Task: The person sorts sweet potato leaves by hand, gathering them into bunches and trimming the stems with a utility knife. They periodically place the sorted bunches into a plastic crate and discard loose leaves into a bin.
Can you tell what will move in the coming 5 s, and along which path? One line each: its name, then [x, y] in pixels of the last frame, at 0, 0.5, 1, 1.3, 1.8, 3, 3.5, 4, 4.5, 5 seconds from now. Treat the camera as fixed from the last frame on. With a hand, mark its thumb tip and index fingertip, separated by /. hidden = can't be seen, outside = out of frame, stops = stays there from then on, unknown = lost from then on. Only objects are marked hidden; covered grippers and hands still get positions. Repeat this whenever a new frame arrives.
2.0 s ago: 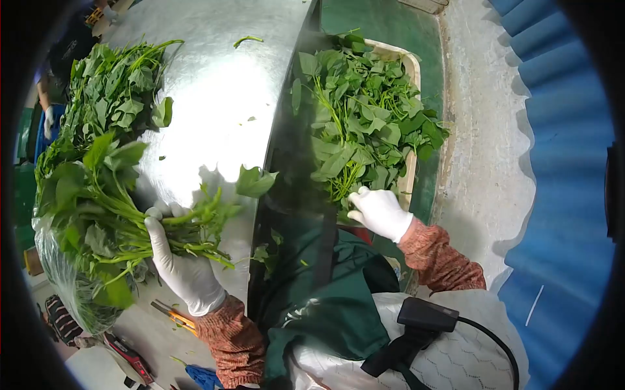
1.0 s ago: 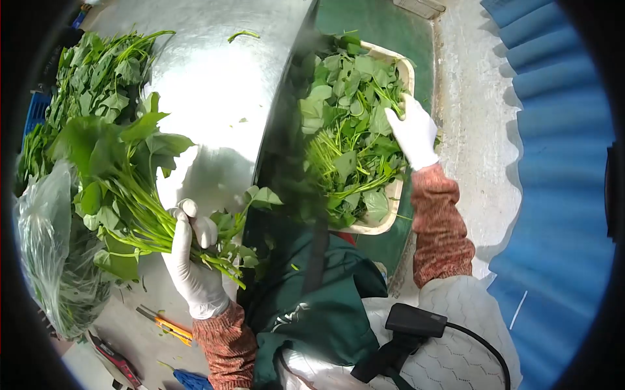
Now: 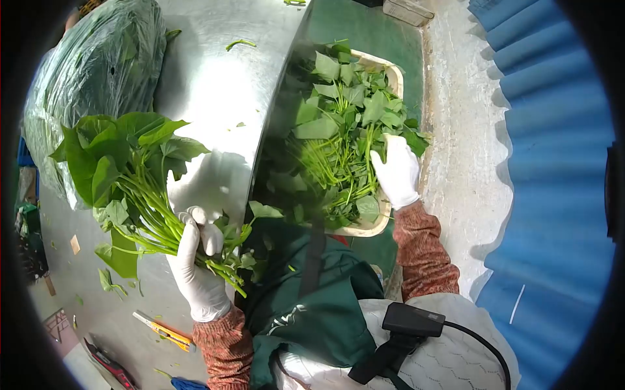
gathered bunch of sweet potato leaves: [146, 195] [142, 207] [154, 210] [156, 210] [217, 193] [141, 193] [121, 219] [156, 188] [222, 171] [171, 176]
sweet potato sprig: hidden [349, 134] [368, 125] [369, 115] [257, 151] hidden hidden hidden hidden hidden
sweet potato sprig: hidden hidden hidden hidden hidden hidden [392, 118] [385, 119] [289, 160] [308, 183]
left hand: [187, 223]/[196, 213] [189, 232]/[191, 229] [199, 239]/[201, 236] [209, 230]/[210, 223] [279, 237]/[271, 221] [195, 235]/[195, 220] [203, 248]/[194, 242] [214, 223]/[207, 214] [284, 202]/[279, 188] [238, 192]/[235, 186]
right hand: [375, 151]/[383, 143] [347, 165]/[357, 164] [352, 173]/[360, 172] [354, 172]/[355, 166] [289, 250]/[298, 240] [356, 187]/[358, 183] [389, 150]/[387, 152] [380, 161]/[371, 160] [332, 205]/[338, 201] [353, 193]/[356, 191]

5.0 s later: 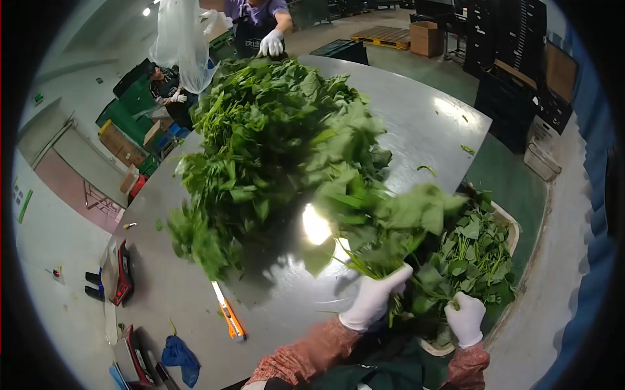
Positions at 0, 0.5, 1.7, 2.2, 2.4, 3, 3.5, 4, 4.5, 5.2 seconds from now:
gathered bunch of sweet potato leaves: [371, 234] [371, 227] [364, 225] [353, 212] [352, 233] [386, 248] [358, 216] [361, 214] [367, 219] [389, 227]
long-stemmed sweet potato sprig: hidden hidden hidden [397, 244] [420, 215] [408, 241] hidden hidden hidden hidden
sweet potato sprig: hidden hidden hidden hidden hidden [478, 242] [480, 237] [497, 223] [503, 233] [484, 246]
left hand: [407, 267]/[403, 263] [396, 251]/[395, 249] [390, 268]/[388, 272] [368, 249]/[369, 248] [379, 262]/[381, 258] [404, 281]/[404, 283] [370, 251]/[373, 257] [372, 247]/[377, 249] [379, 250]/[382, 252] [407, 265]/[406, 265]
right hand: [452, 306]/[455, 306] [440, 283]/[450, 262] [398, 293]/[396, 288] [437, 299]/[434, 307] [426, 294]/[429, 295] [413, 314]/[425, 315] [463, 261]/[467, 262] [499, 246]/[499, 243] [488, 260]/[487, 259] [465, 275]/[468, 267]

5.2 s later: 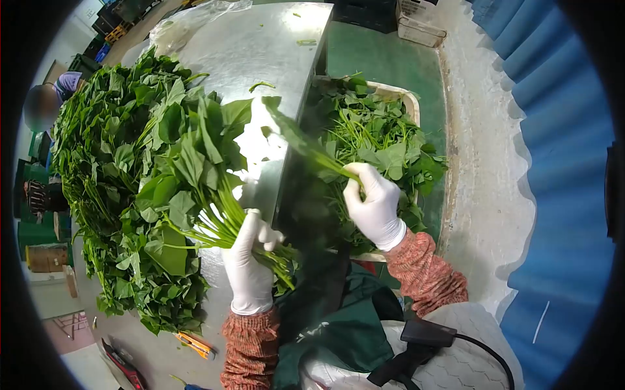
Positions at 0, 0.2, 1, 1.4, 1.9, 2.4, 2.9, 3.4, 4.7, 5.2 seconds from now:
gathered bunch of sweet potato leaves: [205, 185] [236, 186] [198, 192] [203, 198] [246, 208] [167, 221] [160, 220] [177, 217] [177, 229] [232, 188]
sweet potato sprig: [311, 148] [281, 181] hidden hidden hidden hidden hidden hidden hidden hidden
sweet potato sprig: hidden hidden hidden hidden hidden hidden [337, 190] [350, 152] [355, 147] [329, 156]
left hand: [254, 214]/[256, 214] [284, 215]/[286, 212] [253, 219]/[256, 220] [252, 238]/[265, 227] [287, 250]/[297, 258] [229, 255]/[239, 263] [211, 249]/[223, 252] [222, 248]/[234, 252] [227, 252]/[235, 255] [288, 211]/[293, 215]
right hand: [352, 181]/[348, 171] [318, 213]/[315, 204] [302, 244]/[295, 219] [284, 257]/[296, 256] [289, 242]/[281, 234] [325, 204]/[323, 186] [354, 201]/[357, 194] [372, 185]/[367, 192] [390, 179]/[385, 171] [370, 188]/[371, 178]

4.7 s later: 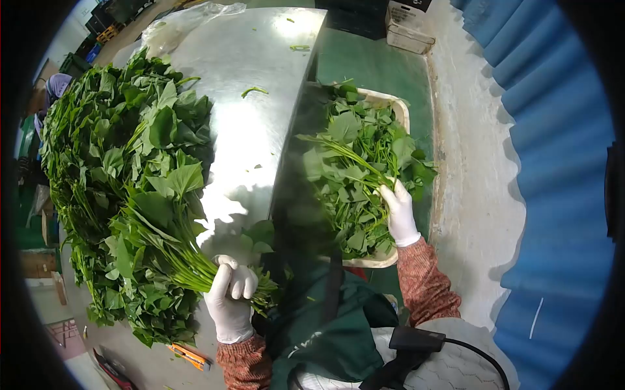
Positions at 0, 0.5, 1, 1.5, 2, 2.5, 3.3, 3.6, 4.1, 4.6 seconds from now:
gathered bunch of sweet potato leaves: [171, 239] [228, 196] [297, 172] [227, 170] [261, 179] [296, 194] [209, 184] [238, 186] [241, 192] [251, 194]
sweet potato sprig: [349, 154] [324, 163] [334, 180] hidden hidden hidden hidden hidden hidden hidden
large-leaved sweet potato sprig: hidden hidden hidden [364, 201] [403, 154] [374, 198] hidden hidden hidden hidden
sweet potato sprig: hidden hidden hidden hidden hidden hidden hidden hidden [343, 163] [341, 187]
left hand: [223, 262]/[232, 266] [286, 220]/[291, 223] [336, 205]/[338, 205] [270, 204]/[281, 207] [306, 211]/[302, 211] [354, 253]/[348, 235] [264, 206]/[266, 213] [296, 211]/[293, 210] [289, 216]/[293, 214] [309, 233]/[309, 225]
right hand: [384, 186]/[378, 178] [365, 195]/[366, 185] [353, 223]/[355, 212] [399, 197]/[399, 204] [406, 196]/[393, 197] [346, 244]/[332, 232] [378, 207]/[380, 199] [320, 250]/[320, 215] [349, 216]/[339, 216] [328, 236]/[331, 238]

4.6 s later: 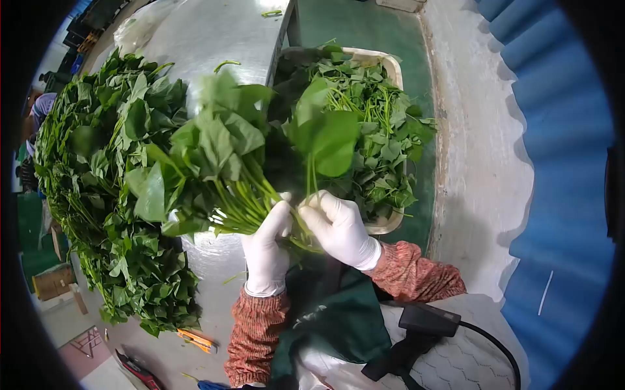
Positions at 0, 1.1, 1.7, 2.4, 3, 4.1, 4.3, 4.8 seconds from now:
gathered bunch of sweet potato leaves: [220, 171] [121, 213] [163, 187] [234, 165] [81, 278] outside outside outside
sweet potato sprig: hidden [344, 98] [337, 106] [259, 131] hidden hidden hidden hidden
loose clump of sweet potato leaves: [151, 285] [151, 285] [151, 285] [151, 285] [151, 285] [151, 285] [144, 305] [134, 322]
left hand: [284, 204]/[285, 196] [170, 245]/[170, 233] [222, 213]/[219, 206] [276, 193]/[279, 187] [105, 300]/[106, 292] outside outside outside
right hand: [308, 206]/[312, 208] [354, 110]/[343, 106] [341, 96]/[324, 105] [300, 189]/[296, 178] [269, 283]/[264, 272] [99, 228]/[89, 244] [138, 284]/[136, 306] [120, 310]/[113, 323]

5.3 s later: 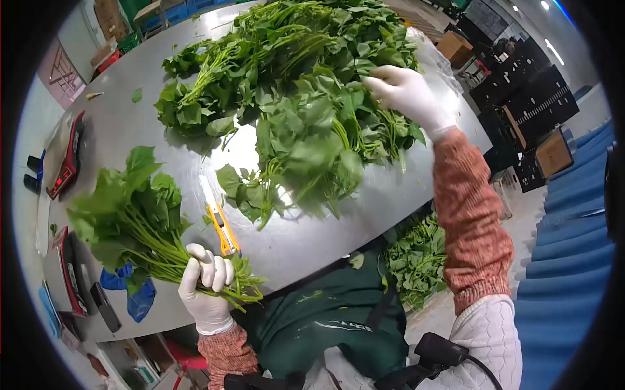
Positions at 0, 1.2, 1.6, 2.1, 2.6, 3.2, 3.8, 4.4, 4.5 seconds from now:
gathered bunch of sweet potato leaves: [142, 229] [190, 194] [249, 182] [269, 178] [249, 163] [222, 191] [168, 208] [190, 194] [184, 198]
handful of leafy stems: hidden [328, 141] [304, 143] hidden hidden hidden hidden hidden hidden
small sweet potato sprig: hidden hidden hidden hidden hidden [353, 166] [424, 179] stops
left hand: [190, 257]/[200, 256] [257, 219]/[260, 223] [300, 201]/[302, 204] [301, 216]/[303, 206] [288, 201]/[289, 186] [282, 213]/[281, 207] [226, 231]/[233, 224] [236, 224]/[242, 220] [231, 229]/[237, 225]
right hand: [368, 87]/[374, 85] [357, 180]/[352, 174] [342, 203]/[350, 194] [321, 249]/[312, 240] [349, 211]/[340, 212] [353, 225]/[352, 226] [304, 208]/[304, 199] [350, 215]/[357, 206] [320, 205]/[327, 200]

